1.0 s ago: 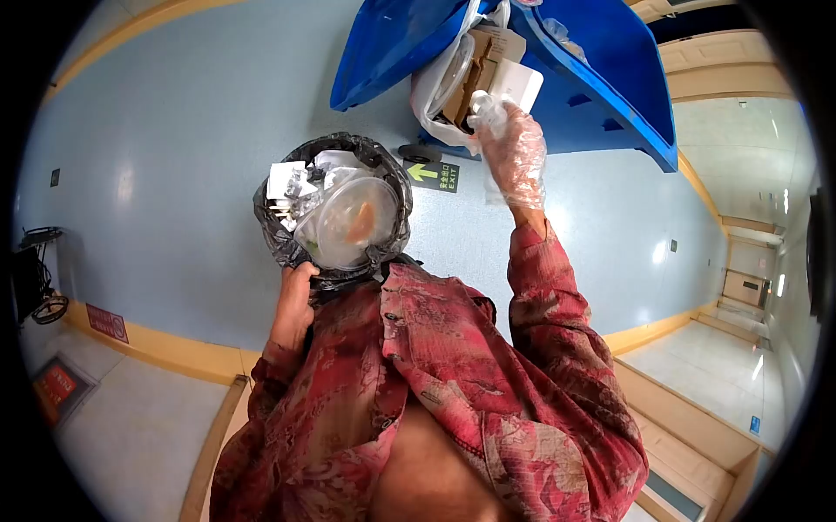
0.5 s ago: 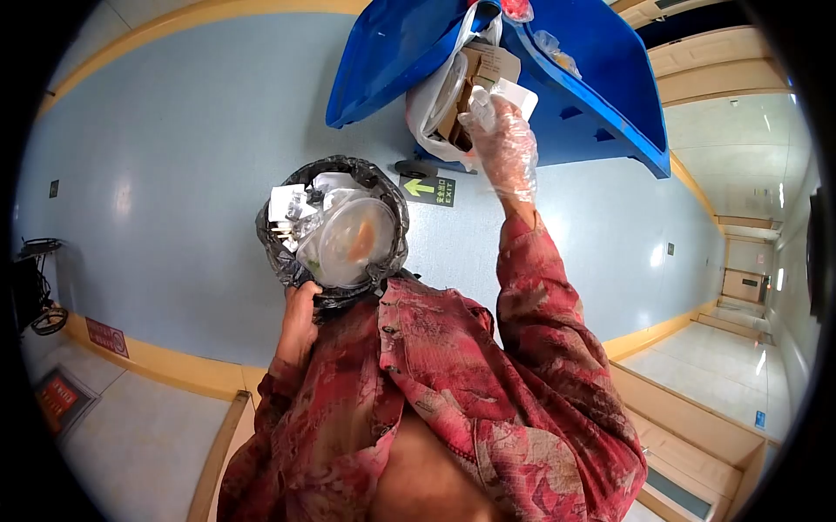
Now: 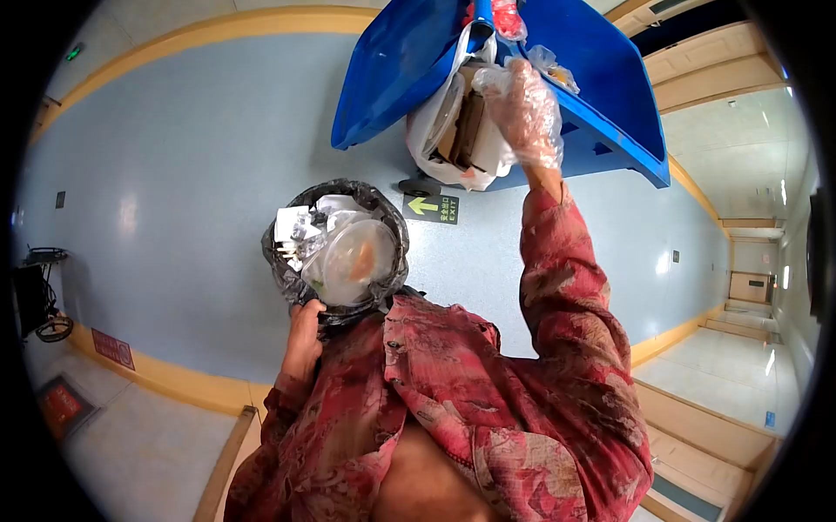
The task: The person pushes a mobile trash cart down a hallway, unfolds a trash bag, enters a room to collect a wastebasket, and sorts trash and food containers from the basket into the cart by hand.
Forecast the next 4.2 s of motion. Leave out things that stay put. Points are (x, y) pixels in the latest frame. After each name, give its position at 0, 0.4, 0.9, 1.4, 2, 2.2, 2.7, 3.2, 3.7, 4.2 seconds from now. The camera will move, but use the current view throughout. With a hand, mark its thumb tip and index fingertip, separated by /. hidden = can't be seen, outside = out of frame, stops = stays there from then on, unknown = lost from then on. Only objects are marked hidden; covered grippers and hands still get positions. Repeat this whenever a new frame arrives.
wastebasket with black liner: (336, 251) (336, 251) (336, 250) (338, 251) (337, 249) (336, 253) (348, 274) (348, 261) (357, 258) (358, 257)
small white plastic bottles: (489, 81) (483, 117) (473, 124) hidden hidden hidden hidden (424, 109) stops
round clear plastic food bowl: (358, 261) (358, 259) (358, 259) (362, 257) (361, 252) (355, 265) (372, 233) (566, 57) outside outside
rectangular clear container with leftovers: (313, 274) (316, 277) (316, 275) (319, 278) (321, 275) (321, 277) (348, 291) (357, 268) (365, 263) (366, 261)
left hand: (321, 305)/(320, 293) (322, 303)/(319, 297) (322, 304)/(320, 294) (323, 301)/(322, 297) (324, 301)/(330, 293) (320, 299)/(323, 297) (326, 307)/(335, 302) (338, 320)/(336, 298) (359, 322)/(361, 304) (368, 326)/(361, 306)
right hand: (491, 87)/(512, 70) (479, 133)/(490, 118) (477, 128)/(487, 109) (481, 107)/(478, 88) (463, 158)/(462, 150) (378, 232)/(369, 215) (409, 199)/(415, 200) (612, 76)/(606, 76) outside outside

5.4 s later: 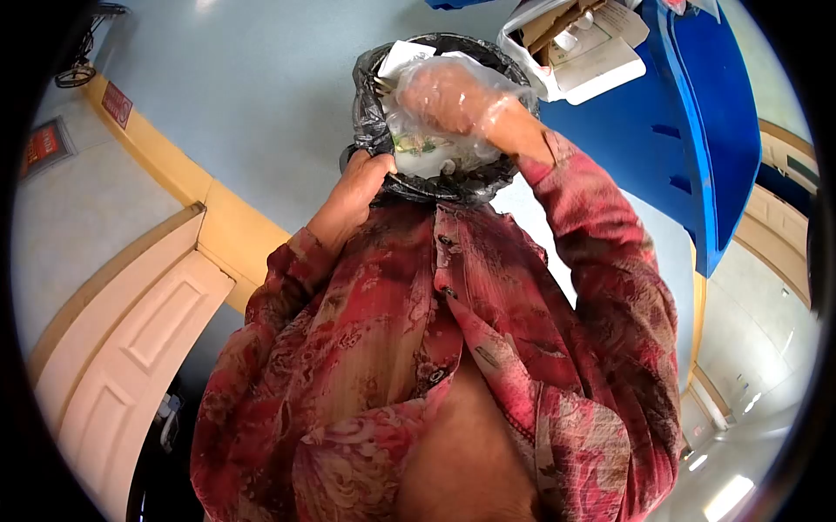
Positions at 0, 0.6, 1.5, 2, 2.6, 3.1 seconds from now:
wastebasket with black liner: (441, 120) (452, 123) (476, 159) (525, 137) (489, 119) (474, 114)
rectangular clear container with leftovers: (426, 138) (451, 117) (497, 146) (633, 95) (714, 48) (751, 74)
left hand: (388, 165)/(392, 162) (393, 164)/(398, 163) (397, 186)/(402, 182) (451, 168)/(467, 157) (425, 203)/(432, 176) (428, 213)/(421, 183)
right hand: (419, 108)/(418, 102) (479, 92)/(469, 77) (544, 102)/(553, 95) (706, 88)/(700, 97) (759, 69)/(756, 79) (766, 109)/(766, 107)

